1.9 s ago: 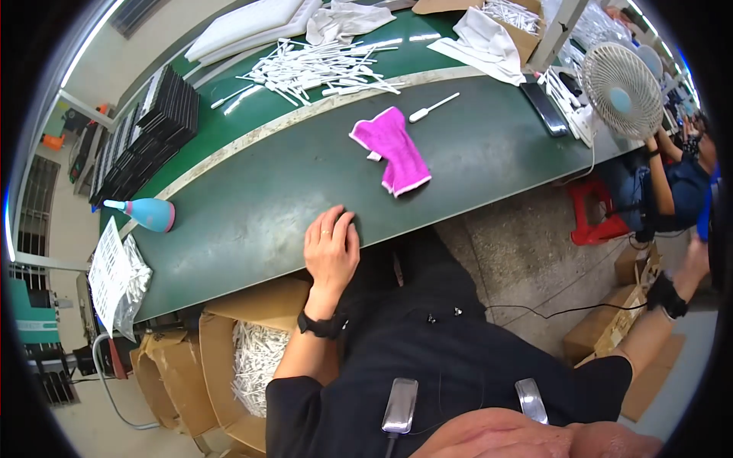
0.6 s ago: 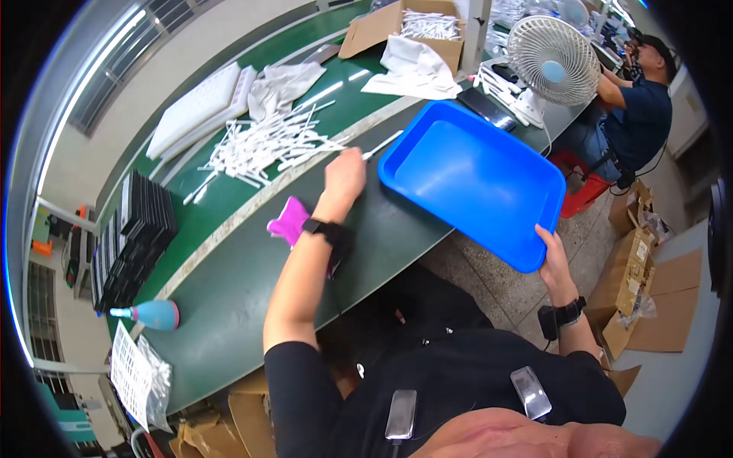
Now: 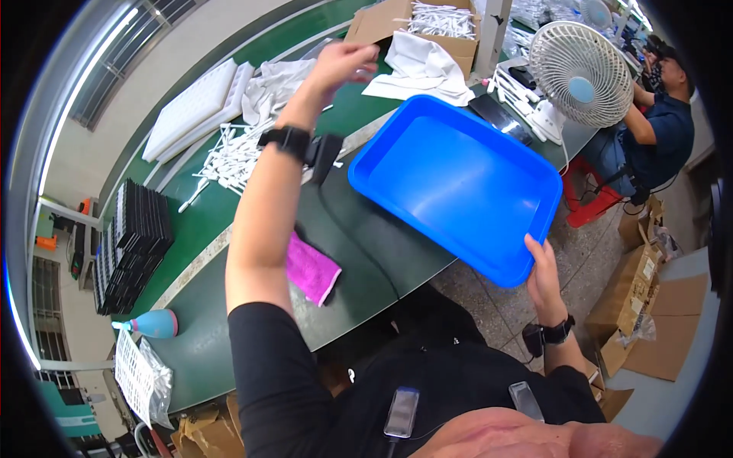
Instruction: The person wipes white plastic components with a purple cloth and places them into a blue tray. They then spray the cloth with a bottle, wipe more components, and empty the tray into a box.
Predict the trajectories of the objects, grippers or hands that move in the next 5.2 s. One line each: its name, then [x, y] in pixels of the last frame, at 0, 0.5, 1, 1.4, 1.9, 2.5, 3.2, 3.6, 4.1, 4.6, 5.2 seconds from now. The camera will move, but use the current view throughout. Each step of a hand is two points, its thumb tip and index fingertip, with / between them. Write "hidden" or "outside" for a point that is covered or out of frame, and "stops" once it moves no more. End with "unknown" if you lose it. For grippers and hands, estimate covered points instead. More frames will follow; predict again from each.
blue plastic tray: [458, 187] [449, 154] stops
purple cloth: [309, 269] [309, 269] [334, 239] [357, 271] [357, 271] [357, 271] [357, 271] [357, 271] [370, 275] [360, 293] [341, 237]
pile of white plastic components: [235, 158] [235, 158] [235, 158] [235, 158] [270, 161] [265, 195] [261, 230] stops
left hand: [373, 50]/[377, 56] [312, 282]/[308, 270] [328, 292]/[326, 280] [222, 165]/[219, 165] [242, 130]/[239, 131] [263, 178]/[267, 178] [199, 211]/[194, 213] [217, 222]/[218, 217] [291, 274]/[283, 270] [315, 276]/[314, 274] [234, 287]/[233, 286]
right hand: [528, 236]/[524, 221] [413, 242]/[403, 223] [325, 230]/[321, 231] [288, 144]/[300, 144] [265, 132]/[279, 130] [262, 177]/[264, 173] [314, 240]/[292, 211] [366, 264]/[350, 237] [381, 257]/[381, 244] [370, 270]/[361, 265] [347, 221]/[329, 225]

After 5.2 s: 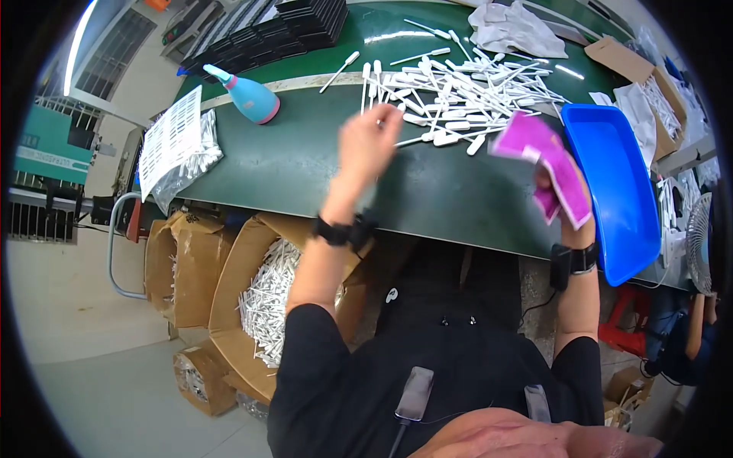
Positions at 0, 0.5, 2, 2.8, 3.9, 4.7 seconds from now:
purple cloth: [544, 160] [531, 126] [495, 134] [508, 121] [517, 129] [524, 131]
white plastic component: [340, 71] [340, 69] [486, 119] [470, 71] [616, 206] [604, 233]
left hand: [399, 113]/[395, 113] [336, 71]/[332, 70] [485, 122]/[479, 127] [471, 109]/[473, 110] [595, 197]/[596, 195] [440, 89]/[426, 87]
right hand: [555, 154]/[533, 143] [553, 115]/[537, 103] [504, 128]/[486, 130] [517, 122]/[496, 112] [508, 121]/[511, 139] [529, 120]/[525, 130]

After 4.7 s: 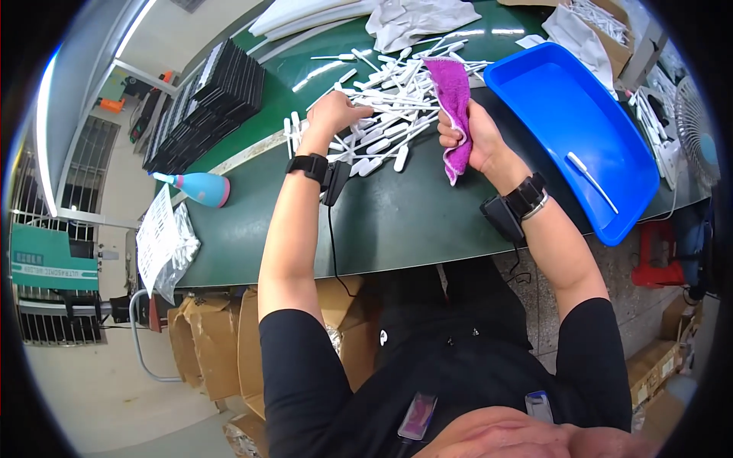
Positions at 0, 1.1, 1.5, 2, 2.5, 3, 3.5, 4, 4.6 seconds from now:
purple cloth: [451, 112] [444, 113] [449, 109] [472, 98] [436, 115] [443, 111] [423, 115] [425, 262] [579, 244]
white plastic component: hidden [394, 108] [396, 113] [399, 121] [430, 116] [446, 154] [424, 171] [390, 200] [605, 221]
left hand: [361, 107]/[348, 110] [407, 130]/[411, 124] [388, 124]/[409, 131] [393, 126]/[413, 137] [417, 134]/[434, 152] [457, 167]/[441, 174] [430, 158]/[437, 184] [376, 168]/[398, 189] [485, 162]/[475, 148]
right hand: [454, 97]/[452, 111] [454, 96]/[426, 100] [460, 93]/[433, 94] [488, 81]/[463, 76] [459, 103]/[435, 107] [459, 95]/[447, 113] [440, 129]/[429, 144] [452, 270]/[444, 278] [580, 242]/[568, 255]

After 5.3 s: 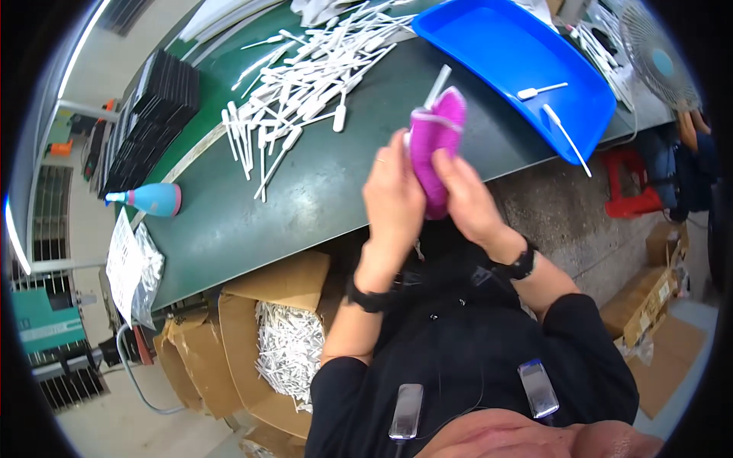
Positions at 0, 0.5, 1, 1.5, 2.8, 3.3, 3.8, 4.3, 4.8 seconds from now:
blue plastic tray: [518, 71] [518, 71] [518, 71] [518, 71] [547, 78] [472, 49] [248, 173] [224, 193] [224, 191]
purple cloth: [435, 147] [427, 149] [436, 192] [517, 160] [630, 163] [623, 127] [357, 165] [323, 259] [386, 170]
pile of white plastic components: [309, 74] [309, 74] [309, 74] [309, 74] [309, 74] [326, 71] stops
white plastic component: [428, 105] [422, 187] [374, 142] [453, 216] [249, 208] stops
left hand: [418, 157]/[410, 144] [422, 188]/[443, 180] [415, 171]/[410, 158] [468, 224]/[470, 221] [266, 95]/[237, 90] [307, 81]/[277, 82] [225, 244]/[216, 220] [195, 244]/[195, 230] [163, 209]/[148, 217]
right hand: [454, 148]/[431, 151] [434, 143]/[408, 160] [441, 173]/[425, 194] [531, 148]/[506, 169] [625, 154]/[613, 146] [611, 117]/[588, 103] [321, 178]/[341, 131] [315, 265]/[301, 253] [397, 134]/[367, 140]

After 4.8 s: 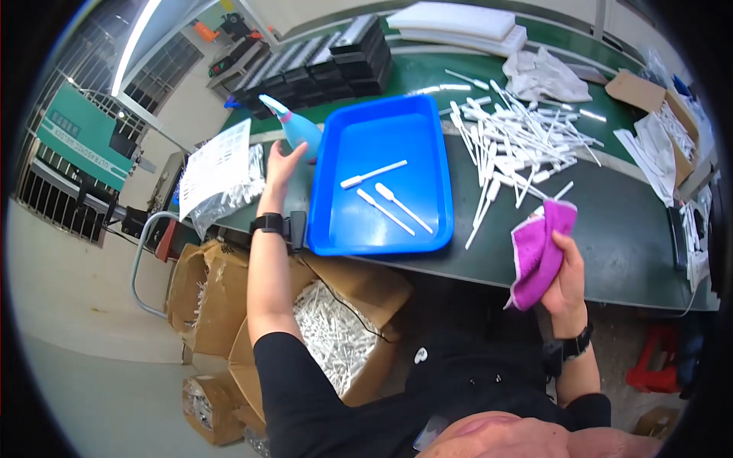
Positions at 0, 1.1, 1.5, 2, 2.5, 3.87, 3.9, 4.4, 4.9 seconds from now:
purple cloth: [539, 252] [563, 262] [583, 297] [590, 299] [576, 296] [565, 283] [566, 283] [570, 284] [627, 254]
light blue and pink spray bottle: [299, 133] [498, 330] [519, 354] [517, 344] [524, 337] [507, 328] [508, 328] [495, 317] [275, 144]
left hand: [305, 145]/[280, 141] [536, 293]/[535, 284] [570, 331]/[554, 329] [566, 327]/[545, 327] [572, 321]/[556, 317] [549, 312]/[537, 303] [548, 313]/[536, 304] [545, 304]/[536, 290] [268, 97]/[260, 91]
right hand: [562, 231]/[539, 222] [572, 275]/[565, 240] [588, 316]/[583, 267] [611, 297]/[600, 270] [595, 286]/[579, 268] [587, 277]/[571, 258] [587, 277]/[571, 258] [591, 276]/[582, 255] [650, 253]/[644, 235]

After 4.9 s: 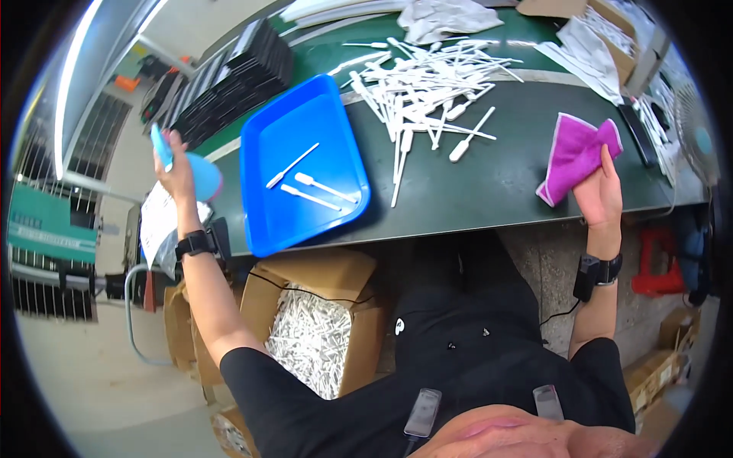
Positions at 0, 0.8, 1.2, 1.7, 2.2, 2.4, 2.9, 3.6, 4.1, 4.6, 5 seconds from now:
purple cloth: [576, 157] [540, 83] [533, 86] [535, 92] [537, 92] [536, 92] [515, 83] [516, 96] [480, 111] [458, 146] [513, 110]
light blue and pink spray bottle: [192, 172] [215, 173] stops
white plastic component: [471, 135] [471, 135] [476, 119] [475, 97] [470, 89] [467, 91] [521, 76] [504, 105] [440, 91] [400, 113] hidden
left hand: [176, 133]/[169, 130] [375, 171]/[365, 168] [464, 147]/[447, 147] [460, 117]/[464, 121] [456, 113]/[461, 117] [452, 113]/[457, 116] [502, 103]/[504, 110] [494, 107]/[485, 110] [425, 75]/[437, 80] [356, 104]/[367, 107] [333, 132]/[324, 126]
right hand: [602, 149]/[588, 133] [563, 66]/[546, 56] [553, 68]/[538, 61] [552, 73]/[538, 67] [553, 73]/[539, 68] [552, 72]/[538, 67] [537, 76]/[519, 73] [509, 84]/[499, 94] [484, 118]/[471, 102] [482, 140]/[456, 121] [517, 81]/[501, 89]

